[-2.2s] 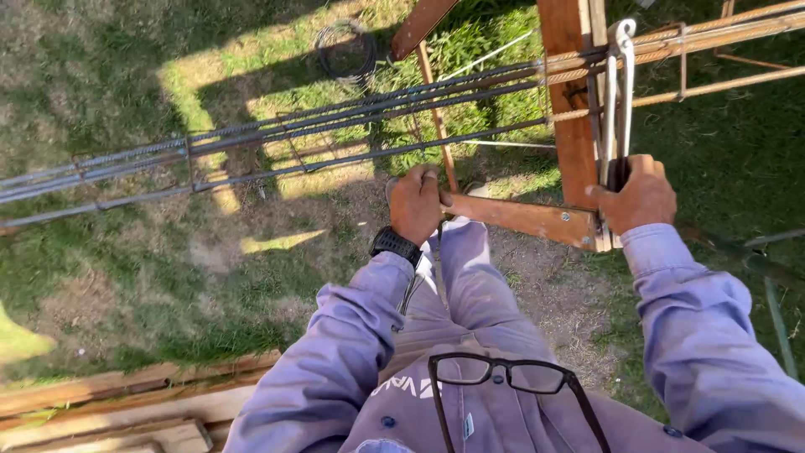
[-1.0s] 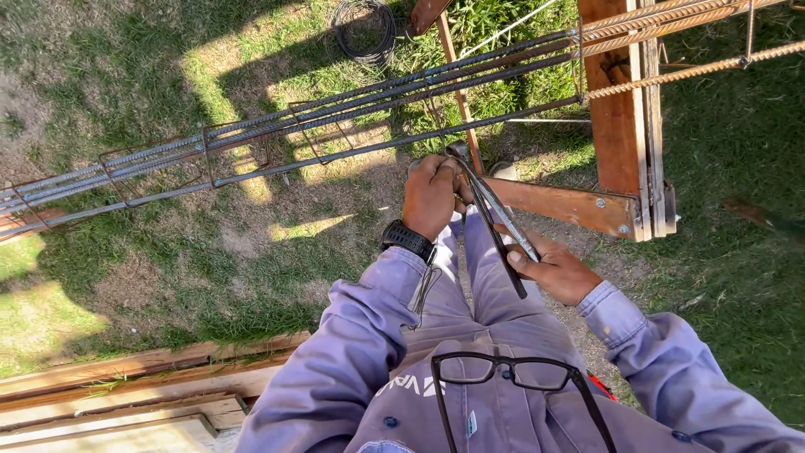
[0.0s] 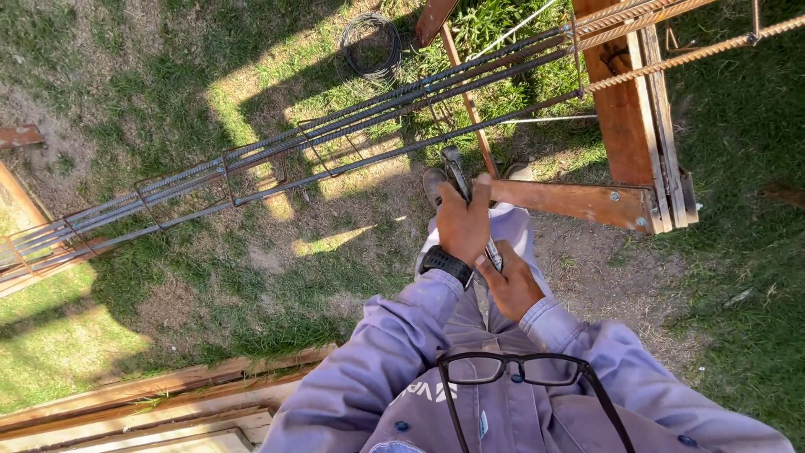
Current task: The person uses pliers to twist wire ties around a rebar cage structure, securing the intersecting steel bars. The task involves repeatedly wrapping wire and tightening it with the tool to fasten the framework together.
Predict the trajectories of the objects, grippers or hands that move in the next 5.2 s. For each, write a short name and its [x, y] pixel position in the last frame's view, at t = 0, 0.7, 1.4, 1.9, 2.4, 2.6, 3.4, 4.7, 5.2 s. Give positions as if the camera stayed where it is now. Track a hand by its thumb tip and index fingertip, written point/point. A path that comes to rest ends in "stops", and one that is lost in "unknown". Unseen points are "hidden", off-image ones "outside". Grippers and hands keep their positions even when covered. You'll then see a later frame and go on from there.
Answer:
long steel pliers: [472, 208] [470, 231] [466, 244] [467, 208] [456, 246] [465, 233] [473, 237] [672, 157] [652, 50]
folded bundle of thin tie wire: hidden hidden hidden hidden hidden hidden hidden [355, 356] [386, 360]
left hand: [477, 173]/[442, 185] [471, 171]/[474, 194] [472, 211]/[462, 229] [510, 207]/[478, 206] [475, 225]/[468, 236] [500, 228]/[481, 227] [515, 247]/[507, 252] [386, 274]/[402, 278] [392, 313]/[406, 313]
right hand: [478, 252]/[486, 256] [466, 288]/[468, 291] [464, 292]/[472, 294] [478, 280]/[485, 257] [448, 294]/[455, 299] [463, 287]/[467, 292] [477, 307]/[504, 273] [650, 172]/[641, 165] [637, 88]/[664, 65]

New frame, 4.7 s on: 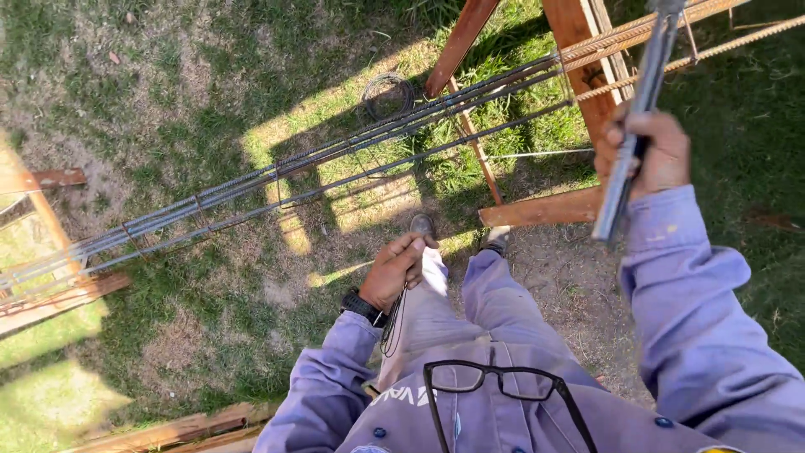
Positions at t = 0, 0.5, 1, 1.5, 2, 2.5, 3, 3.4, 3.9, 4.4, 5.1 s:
long steel pliers: [642, 107] [622, 72] [622, 67] [597, 88] stops
folded bundle of thin tie wire: [394, 317] [420, 328] [414, 329] [423, 259] [388, 256] [366, 254] [352, 190] [363, 181] [369, 180] [363, 179] [377, 184]
left hand: [422, 242]/[435, 247] [425, 284]/[436, 286] [434, 271]/[446, 273] [426, 258]/[429, 252] [385, 260]/[389, 259] [361, 254]/[370, 247] [358, 201]/[362, 189] [372, 184]/[374, 175] [375, 181]/[375, 171] [372, 181]/[372, 179] [380, 184]/[371, 176]
right hand: [628, 121]/[621, 119] [614, 100]/[632, 84] [612, 101]/[650, 73] [448, 186]/[452, 195] [408, 196]/[406, 206] [362, 212]/[363, 216] [363, 167]/[364, 163] [362, 168]/[362, 164] [365, 168]/[363, 164] [357, 158]/[358, 171] [379, 180]/[384, 179]

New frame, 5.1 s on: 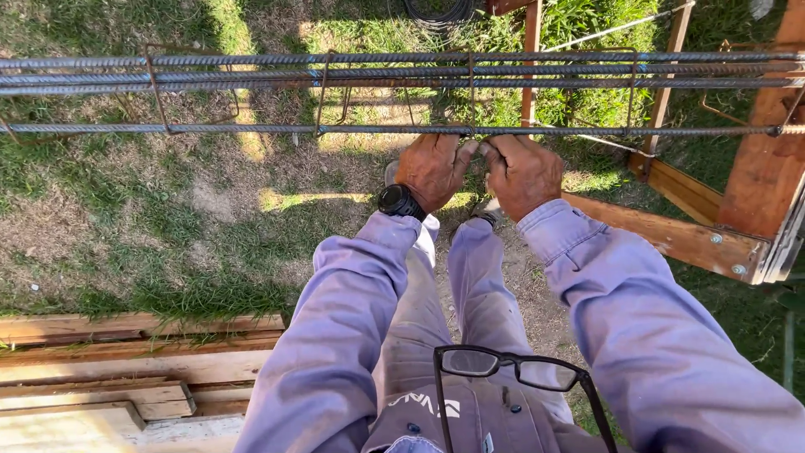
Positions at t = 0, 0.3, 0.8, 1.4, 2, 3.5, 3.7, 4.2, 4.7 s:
folded bundle of thin tie wire: [472, 146] [474, 145] [471, 137] [472, 136] [473, 138] [466, 166] [472, 164] [469, 155] [451, 251]
left hand: [473, 146]/[459, 126] [479, 148]/[459, 124] [472, 141]/[459, 124] [470, 138]/[461, 127] [470, 139]/[463, 130] [465, 172]/[449, 156] [481, 169]/[450, 144] [470, 162]/[460, 164] [467, 163]/[471, 154]
right hand: [485, 144]/[488, 144] [490, 150]/[492, 143] [483, 128]/[479, 128] [501, 97]/[486, 109] [487, 111]/[479, 116] [470, 133]/[485, 135] [463, 136]/[481, 136] [459, 133]/[467, 130] [462, 133]/[466, 132]

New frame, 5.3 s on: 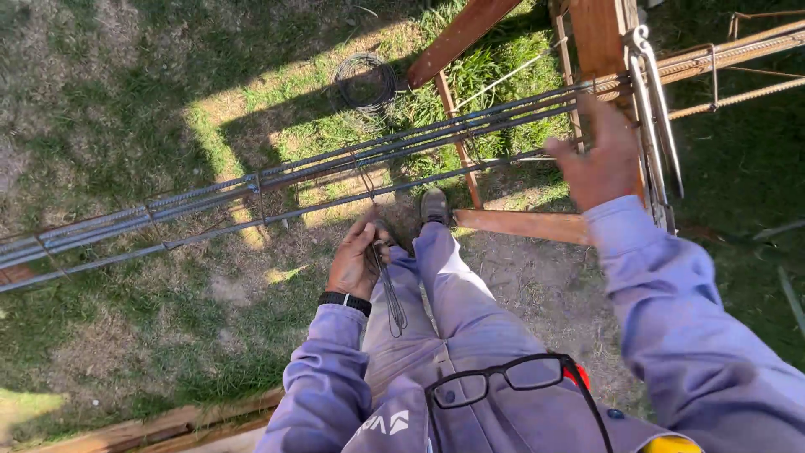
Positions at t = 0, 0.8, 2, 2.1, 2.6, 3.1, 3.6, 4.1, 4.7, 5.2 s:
long steel pliers: [655, 113] [521, 240] [407, 273] [405, 274] [402, 274] [395, 273] [392, 283] [396, 255] [404, 268] [406, 267]
folded bundle of thin tie wire: [386, 283] [368, 284] [374, 290] [379, 292] hidden hidden hidden hidden hidden hidden
left hand: [372, 227]/[376, 210] [371, 229]/[377, 210] [374, 226]/[377, 216] [376, 226]/[377, 216] [410, 229]/[407, 253] [417, 242]/[404, 248] [402, 255]/[391, 270] [429, 254]/[403, 256] [429, 253]/[419, 263] [425, 252]/[425, 261]
right hand: [541, 138]/[579, 100] [523, 281]/[508, 287] [423, 300]/[416, 283] [418, 302]/[412, 293] [415, 335]/[420, 309] [383, 331]/[398, 333] [387, 342]/[390, 336] [404, 316]/[415, 291] [415, 314]/[430, 307] [433, 322]/[437, 302]

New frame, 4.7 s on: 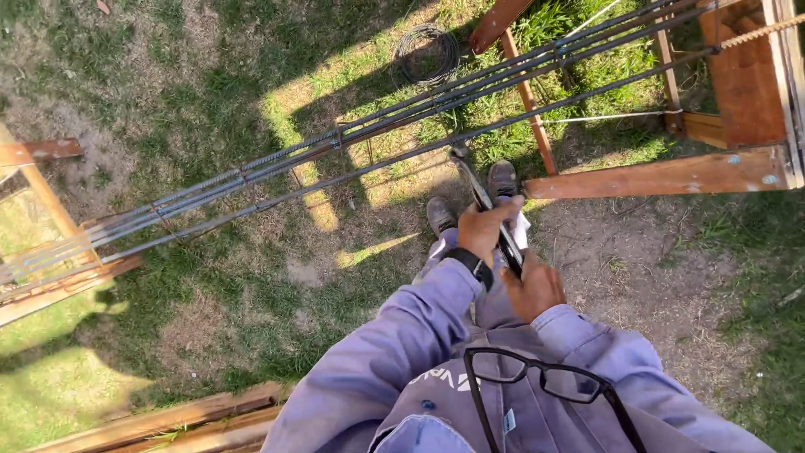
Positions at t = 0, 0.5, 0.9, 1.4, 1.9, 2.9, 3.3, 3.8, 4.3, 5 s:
long steel pliers: [494, 220] [497, 217] [520, 230] [672, 94] [669, 51] [630, 106] stops
folded bundle of thin tie wire: hidden hidden hidden [484, 199] [507, 186] [473, 234] [460, 250] [421, 289] [352, 259] [348, 197]
left hand: [523, 201]/[512, 213] [518, 200]/[518, 211] [504, 194]/[518, 224] [491, 182]/[497, 184] [514, 169]/[521, 169] [477, 220]/[464, 219] [430, 307]/[457, 307] [419, 303]/[437, 297] [366, 258]/[374, 249] [352, 215]/[351, 199]
right hand: [505, 271]/[521, 265] [529, 276]/[530, 257] [535, 292]/[526, 270] [671, 165]/[693, 133] [649, 133]/[695, 104] [502, 125]/[503, 137] [515, 102]/[516, 112] [440, 153]/[457, 145] [339, 183]/[346, 188] [355, 149]/[357, 146]

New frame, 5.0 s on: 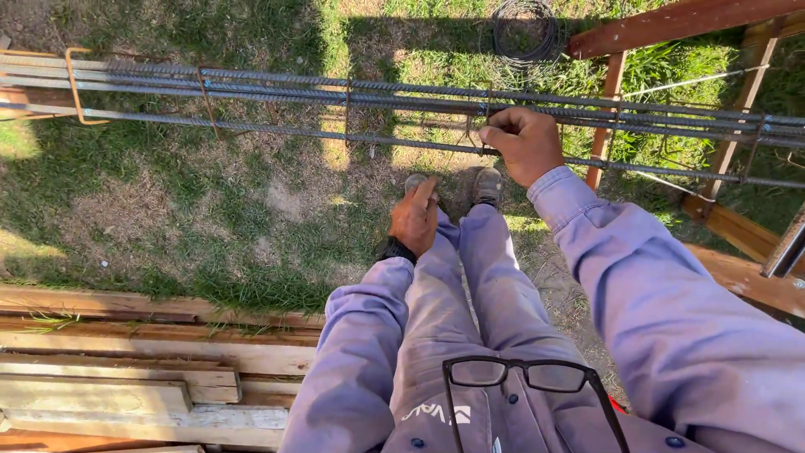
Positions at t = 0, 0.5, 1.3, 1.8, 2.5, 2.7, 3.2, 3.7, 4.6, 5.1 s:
folded bundle of thin tie wire: [443, 176] [467, 154] [470, 159] [472, 165] [470, 159] [472, 159] [473, 161] [471, 163] [466, 188] [442, 256]
left hand: [432, 196]/[439, 177] [473, 161]/[473, 144] [473, 160]/[469, 151] [470, 163]/[466, 153] [474, 160]/[462, 157] [475, 165]/[462, 166] [476, 172]/[462, 161] [472, 168]/[460, 170] [468, 196]/[457, 172] [465, 184]/[460, 187]
right hand: [486, 130]/[487, 128] [479, 128]/[482, 124] [483, 154]/[477, 156] [480, 165]/[486, 145] [482, 158]/[465, 149] [478, 142]/[464, 130] [490, 135]/[487, 126] [477, 149]/[480, 144] [467, 157]/[484, 168] [470, 156]/[486, 170]

